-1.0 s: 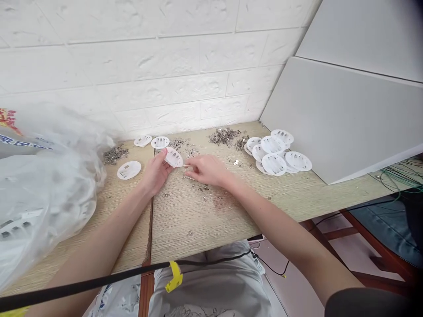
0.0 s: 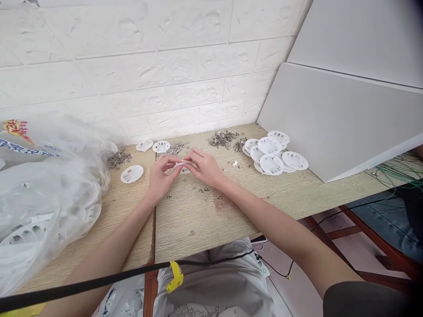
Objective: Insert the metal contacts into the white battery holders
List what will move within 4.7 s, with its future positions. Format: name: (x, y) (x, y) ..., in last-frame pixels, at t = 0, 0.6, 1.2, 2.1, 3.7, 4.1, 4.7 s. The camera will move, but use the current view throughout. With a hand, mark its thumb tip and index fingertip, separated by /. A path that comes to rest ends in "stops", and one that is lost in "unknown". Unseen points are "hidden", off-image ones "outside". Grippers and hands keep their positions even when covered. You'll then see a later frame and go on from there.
white round battery holder: (181, 165) (181, 165) (188, 180) (190, 184) (192, 181) (193, 173) (217, 160)
left hand: (184, 166)/(183, 164) (183, 167)/(181, 168) (189, 176)/(187, 176) (189, 178)/(185, 179) (187, 176)/(185, 178) (188, 168)/(185, 171) (188, 168)/(192, 173)
right hand: (184, 164)/(183, 163) (186, 162)/(183, 162) (191, 174)/(190, 175) (191, 175)/(193, 174) unknown

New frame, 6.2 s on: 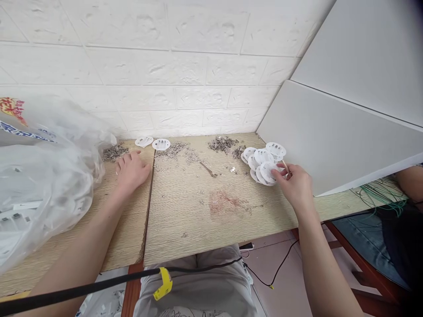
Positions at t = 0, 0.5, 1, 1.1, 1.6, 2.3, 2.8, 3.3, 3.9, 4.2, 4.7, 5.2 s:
white round battery holder: (269, 172) (263, 167) (183, 175) (182, 176) (182, 172) (182, 169) (184, 174) (183, 175) (186, 175) stops
thin wooden stick: (286, 166) (285, 164) (198, 166) (201, 155) (197, 152) (200, 158) (196, 161) (196, 160) (193, 161) (194, 161) (192, 163) (191, 165)
left hand: (147, 166)/(138, 152) (148, 164)/(140, 152) (189, 171)/(192, 172) (190, 172)/(190, 173) (184, 169)/(183, 165) (187, 173)/(185, 163) (188, 174)/(190, 169) (189, 172)/(191, 172) (187, 179)/(190, 166) (187, 178)/(190, 168) (188, 174)/(192, 169) (189, 173)/(193, 171)
right hand: (274, 169)/(275, 168) (265, 167)/(273, 164) (190, 164)/(202, 170) (191, 155)/(199, 162) (194, 153)/(194, 156) (195, 157)/(192, 160) (189, 163)/(185, 163) (188, 162)/(185, 163) (186, 166)/(182, 165) (188, 164)/(183, 165) (188, 165)/(183, 167) (188, 167)/(186, 168)

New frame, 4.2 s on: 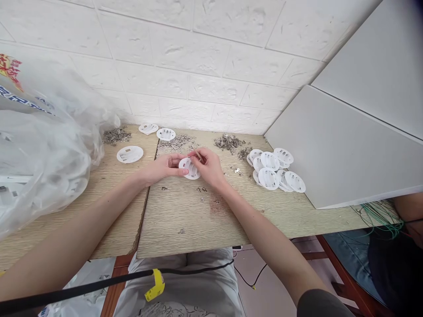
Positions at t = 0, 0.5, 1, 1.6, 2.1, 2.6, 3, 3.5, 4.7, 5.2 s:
white round battery holder: (190, 168) (190, 169) (191, 169) (186, 174) (185, 172) (185, 173) (185, 177) stops
thin wooden stick: (199, 156) (197, 157) (196, 160) (194, 161) (190, 161) (191, 162) (192, 162) (201, 157) hidden hidden
metal tweezers: (212, 166) (212, 166) (212, 166) (212, 166) (212, 166) (212, 166) (212, 166) (212, 166) (212, 166) (199, 158)
left hand: (191, 172)/(194, 162) (193, 168)/(196, 164) (194, 167)/(197, 166) (190, 167)/(194, 165) (190, 165)/(192, 164) (190, 165)/(191, 163) (190, 168)/(189, 167) stops
right hand: (192, 158)/(187, 158) (192, 159)/(188, 160) (192, 161)/(190, 162) (187, 164)/(193, 168) (184, 161)/(190, 170) (185, 161)/(194, 170) (183, 161)/(197, 170) (193, 159)/(198, 147) (201, 161)/(204, 164) (206, 161)/(202, 160)

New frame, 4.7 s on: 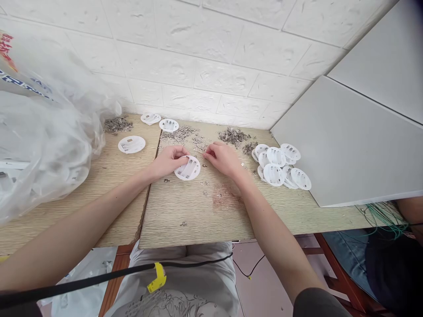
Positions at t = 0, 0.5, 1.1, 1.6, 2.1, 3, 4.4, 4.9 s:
white round battery holder: (188, 168) (189, 169) (189, 170) (189, 170) (188, 171) (188, 170) (188, 167) (192, 155)
left hand: (191, 160)/(190, 159) (191, 162)/(191, 161) (192, 162)/(191, 161) (192, 163)/(192, 162) (193, 164)/(192, 162) (193, 164)/(192, 162) (192, 159)/(192, 159) (196, 156)/(198, 154)
right hand: (205, 154)/(208, 158) (210, 155)/(206, 153) (217, 154)/(209, 147) (218, 151)/(208, 149) (222, 152)/(209, 147) (220, 141)/(213, 139) (193, 157)/(192, 158) (198, 151)/(198, 151)

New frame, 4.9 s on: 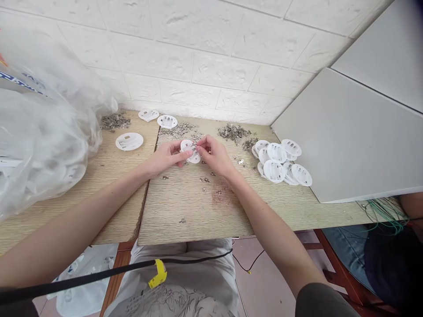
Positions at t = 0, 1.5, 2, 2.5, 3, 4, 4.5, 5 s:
right hand: (197, 147)/(197, 147) (198, 152)/(195, 155) (198, 152)/(196, 157) (200, 151)/(198, 155) (198, 149)/(195, 151) (195, 151)/(198, 155) (195, 153)/(198, 160) (197, 152)/(196, 159)

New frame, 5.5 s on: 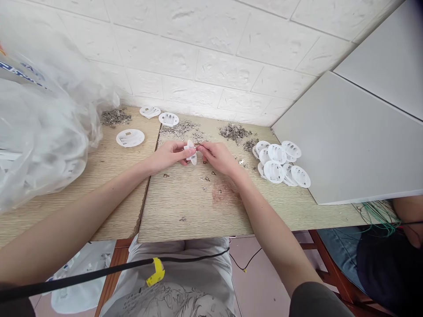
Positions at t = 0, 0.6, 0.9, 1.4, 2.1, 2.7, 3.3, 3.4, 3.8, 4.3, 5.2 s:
left hand: (197, 150)/(199, 155) (197, 149)/(197, 156) (197, 148)/(198, 156) (198, 148)/(200, 156) (199, 154)/(200, 156) (197, 160)/(200, 156) (199, 155)/(200, 153) (199, 156)/(200, 154) (194, 144)/(197, 156) (190, 138)/(195, 152) (190, 139)/(194, 154)

